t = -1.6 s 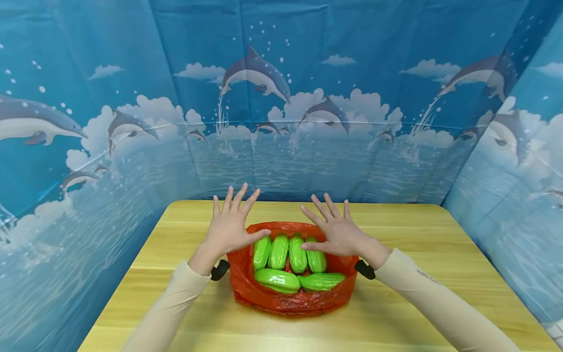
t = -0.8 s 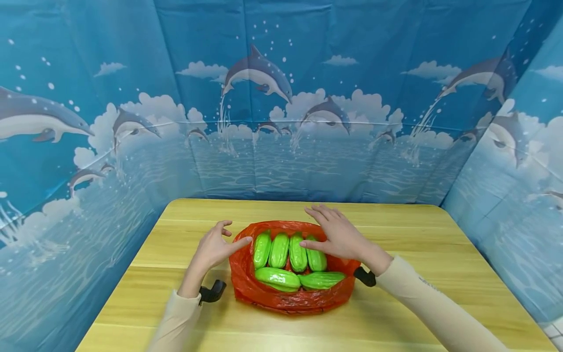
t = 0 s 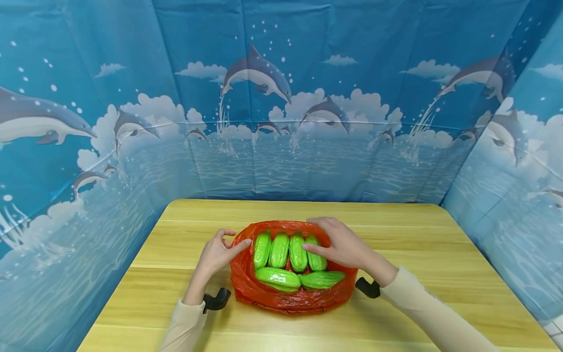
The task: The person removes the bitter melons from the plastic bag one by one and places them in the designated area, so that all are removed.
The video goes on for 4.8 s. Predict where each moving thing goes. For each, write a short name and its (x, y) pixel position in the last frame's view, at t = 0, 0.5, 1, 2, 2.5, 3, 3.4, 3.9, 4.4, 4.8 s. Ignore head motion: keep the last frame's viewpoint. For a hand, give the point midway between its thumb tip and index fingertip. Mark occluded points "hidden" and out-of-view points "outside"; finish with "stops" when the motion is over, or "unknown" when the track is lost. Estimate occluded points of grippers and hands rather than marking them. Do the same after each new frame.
left hand: (251, 237) (252, 242) (251, 245) (247, 247) stops
right hand: (314, 234) (313, 245) (320, 257) (327, 265) (332, 267) (331, 270) (331, 272) (333, 276) stops

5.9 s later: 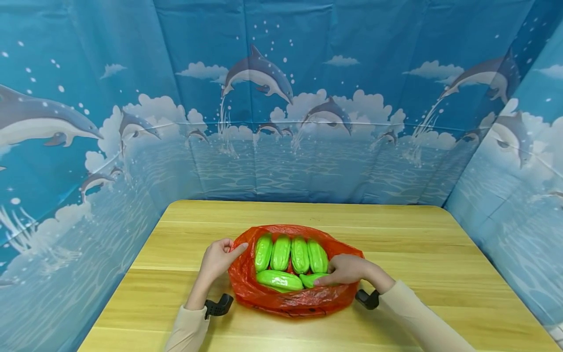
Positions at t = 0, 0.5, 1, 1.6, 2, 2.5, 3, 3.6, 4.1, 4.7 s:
green bitter melon: (318, 280) (317, 279) (318, 279) (318, 278) (318, 278) (318, 278) (317, 275) (317, 271) (317, 268) (318, 261)
right hand: (337, 281) (338, 281) (338, 280) (337, 279) (336, 278) (333, 277) (329, 274) (327, 269) (325, 264) (324, 257)

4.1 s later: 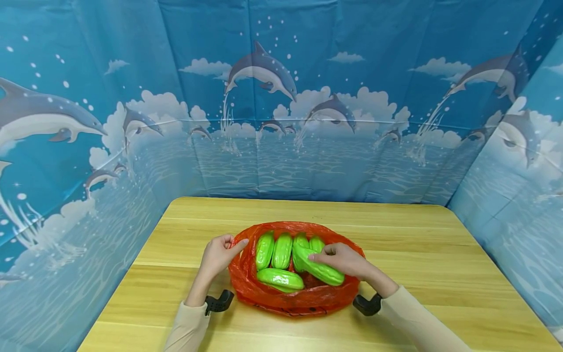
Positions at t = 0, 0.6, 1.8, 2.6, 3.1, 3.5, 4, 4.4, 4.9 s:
green bitter melon: (319, 266) (320, 260) (323, 250) (327, 241) (334, 236) (338, 233) (342, 232) (346, 231) (350, 229)
right hand: (328, 263) (326, 256) (328, 242) (333, 233) (342, 227) (346, 225) (351, 223) (354, 222) (358, 220)

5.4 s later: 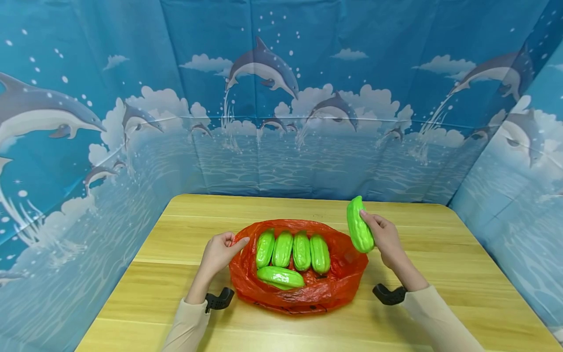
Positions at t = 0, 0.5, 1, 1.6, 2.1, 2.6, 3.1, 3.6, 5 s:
green bitter melon: (360, 226) (369, 226) (378, 228) (384, 235) (384, 240) (382, 245) (382, 249) stops
right hand: (369, 218) (380, 219) (389, 222) (393, 229) (393, 236) (391, 242) (390, 245) (391, 248) (390, 250)

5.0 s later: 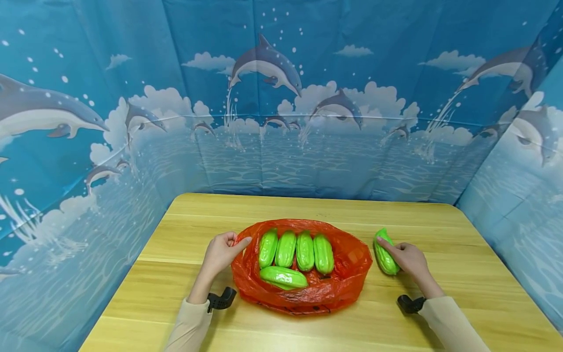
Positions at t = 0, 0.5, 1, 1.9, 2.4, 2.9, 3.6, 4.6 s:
right hand: (395, 251) (396, 251) (398, 250) (395, 250) (396, 245) (398, 245) (401, 232) (388, 222)

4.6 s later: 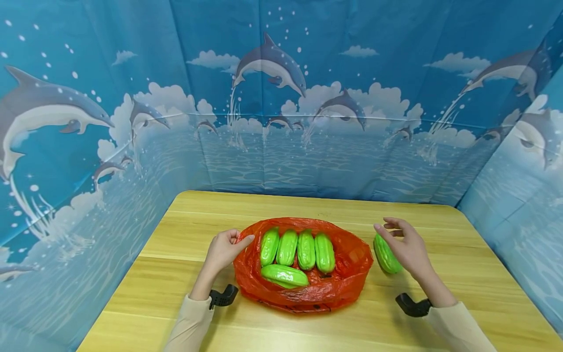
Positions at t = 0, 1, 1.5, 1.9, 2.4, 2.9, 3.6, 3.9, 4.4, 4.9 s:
right hand: (390, 223) (362, 225) (350, 226) (342, 229) (337, 235) (332, 240) (322, 245) (317, 249) (308, 257) (302, 261)

